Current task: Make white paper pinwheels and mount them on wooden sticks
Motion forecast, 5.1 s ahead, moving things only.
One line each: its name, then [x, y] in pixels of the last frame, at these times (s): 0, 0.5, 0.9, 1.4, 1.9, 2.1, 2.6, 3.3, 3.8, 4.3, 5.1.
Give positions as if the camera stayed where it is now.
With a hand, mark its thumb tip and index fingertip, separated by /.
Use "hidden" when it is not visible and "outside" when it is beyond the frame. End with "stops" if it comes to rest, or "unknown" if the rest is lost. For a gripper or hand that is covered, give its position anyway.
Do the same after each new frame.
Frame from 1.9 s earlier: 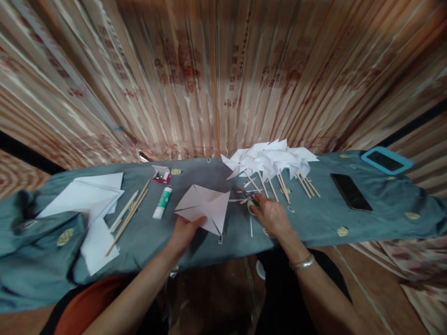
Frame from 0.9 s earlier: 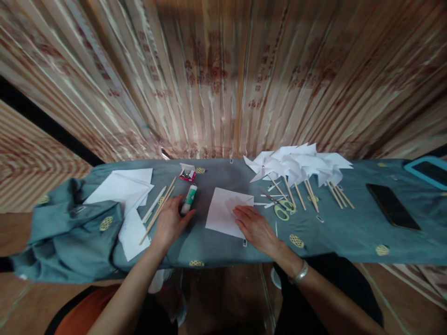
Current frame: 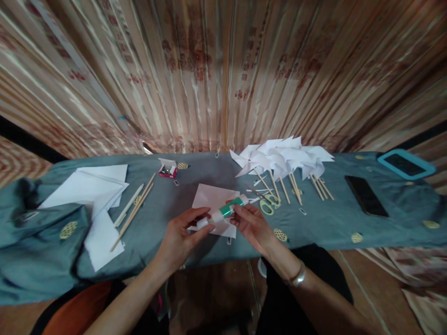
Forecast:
green and white glue stick: [230, 209] [238, 198] [235, 191] [220, 192] [219, 193] [216, 192] [213, 191] [209, 192] [206, 195] [205, 200] [210, 209]
white glue stick cap: [203, 223] [172, 203] stops
left hand: [212, 224]/[210, 211] [182, 204]/[183, 196] [208, 227]/[218, 214] [221, 239]/[223, 217] stops
right hand: [235, 207]/[231, 205] [244, 194]/[239, 198] [243, 192]/[238, 194] [223, 201]/[226, 199] [219, 202]/[224, 202] [218, 202]/[223, 202] [214, 201]/[219, 200] [211, 204]/[217, 202] [209, 205]/[215, 204] [210, 210]/[213, 203] [220, 219]/[215, 208]

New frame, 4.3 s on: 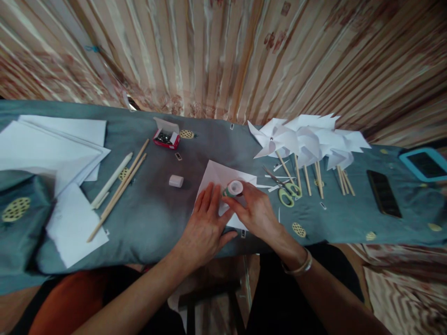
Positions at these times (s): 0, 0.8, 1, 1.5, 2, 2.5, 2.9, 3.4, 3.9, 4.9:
green and white glue stick: [233, 190] [241, 206] [242, 205] [244, 202] [244, 199] [243, 196] [240, 194] [247, 187] [267, 183] [247, 194]
white glue stick cap: [176, 181] [176, 181] [176, 181] [176, 181] [176, 181] [176, 181] [176, 181] [176, 181] [176, 181] [213, 198]
left hand: [233, 231]/[235, 206] [233, 232]/[235, 206] [233, 232]/[234, 207] [232, 232]/[236, 205] [232, 232]/[237, 204] [232, 232]/[237, 204] [232, 231]/[237, 204] [233, 231]/[237, 206] [235, 234]/[237, 202] [218, 207]/[214, 193]
right hand: [224, 198]/[227, 188] [236, 210]/[231, 195] [238, 208]/[232, 194] [239, 205]/[236, 192] [239, 203]/[235, 192] [237, 200]/[236, 189] [234, 198]/[233, 187] [240, 192]/[241, 188] [270, 178]/[260, 182] [254, 198]/[250, 189]

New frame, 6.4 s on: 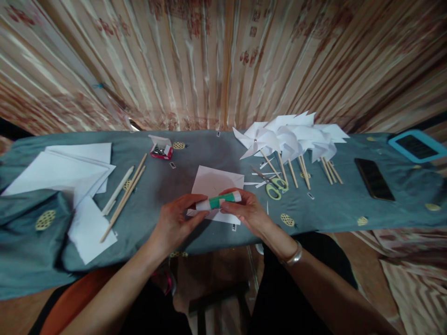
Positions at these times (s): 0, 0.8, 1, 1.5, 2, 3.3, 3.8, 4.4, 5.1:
green and white glue stick: [221, 200] [171, 186] stops
white glue stick cap: [203, 206] [156, 196] stops
left hand: [207, 210]/[206, 201] [168, 195]/[163, 181] [207, 223]/[212, 208] [213, 220]/[218, 216] [214, 217]/[221, 203] [215, 222]/[222, 213] [215, 222]/[223, 214] [214, 222]/[223, 212] [215, 216]/[223, 210]
right hand: [222, 205]/[223, 197] [238, 209]/[226, 204] [237, 209]/[226, 203] [238, 205]/[227, 200] [226, 204]/[223, 204] stops

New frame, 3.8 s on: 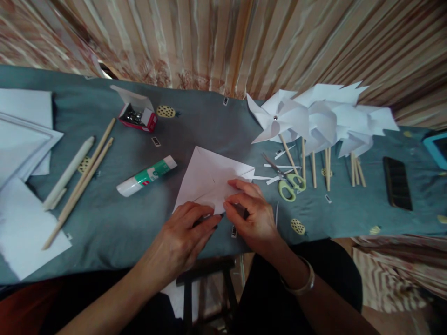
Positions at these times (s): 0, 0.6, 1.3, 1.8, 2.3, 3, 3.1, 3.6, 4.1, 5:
white paper square with diagonal cuts: [214, 184] [214, 184] [215, 183] [215, 184] [215, 184] [216, 184] [216, 185] [222, 191] [221, 188] [216, 197]
left hand: [211, 229]/[223, 219] [209, 228]/[222, 217] [212, 222]/[223, 214] [213, 221]/[222, 213] [213, 222]/[225, 214] [208, 224]/[220, 213] [207, 223]/[219, 213] [184, 206]/[199, 200] [216, 229]/[222, 222] [210, 242]/[224, 225]
right hand: [228, 204]/[224, 206] [227, 202]/[224, 204] [227, 202]/[222, 204] [227, 203]/[215, 194] [226, 204]/[214, 195] [239, 196]/[226, 179] [247, 185]/[241, 163] [253, 197]/[247, 189] [261, 202]/[243, 194] [232, 208]/[227, 210]

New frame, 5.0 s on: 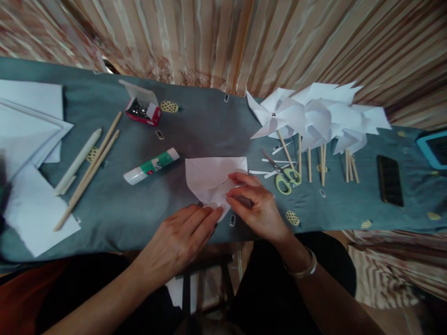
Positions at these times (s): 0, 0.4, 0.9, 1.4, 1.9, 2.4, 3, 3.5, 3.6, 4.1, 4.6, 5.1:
left hand: [209, 228]/[223, 213] [209, 229]/[223, 215] [204, 225]/[214, 217] [206, 225]/[221, 214] [207, 226]/[221, 216] [205, 225]/[220, 216] [208, 224]/[221, 217] [197, 213]/[208, 208] [193, 212]/[204, 207] [194, 207]/[201, 201] [190, 193]/[196, 188] [196, 185]/[197, 163]
right hand: [230, 198]/[225, 199] [228, 196]/[225, 198] [228, 196]/[226, 198] [228, 195]/[224, 198] [227, 195]/[224, 194] [228, 196]/[218, 191] [225, 204]/[216, 193] [231, 202]/[217, 192] [234, 202]/[217, 191] [234, 204]/[219, 193] [237, 199]/[221, 189] [254, 182]/[248, 164]

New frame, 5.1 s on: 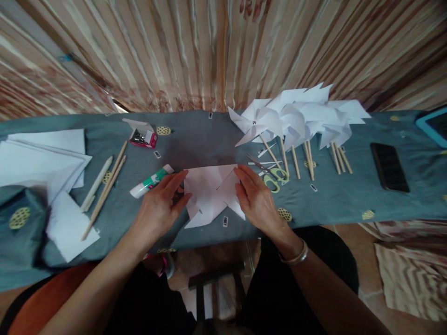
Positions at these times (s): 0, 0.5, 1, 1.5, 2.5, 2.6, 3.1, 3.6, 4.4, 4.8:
white paper square with diagonal cuts: [213, 192] [219, 183] [218, 184] [206, 190] [221, 202] [221, 202] [220, 200] [218, 199] stops
left hand: [189, 193]/[189, 174] [200, 192]/[199, 171] [210, 207]/[220, 203] [211, 224]/[212, 212] [207, 237]/[212, 229] [207, 237]/[212, 229] [209, 238]/[217, 230] [211, 242]/[223, 228] stops
right hand: [240, 185]/[233, 169] [252, 181]/[243, 168] [250, 179]/[242, 164] [241, 186]/[231, 176] [248, 225]/[235, 220] [244, 230]/[235, 219] [231, 214]/[228, 215] [226, 211]/[226, 212] stops

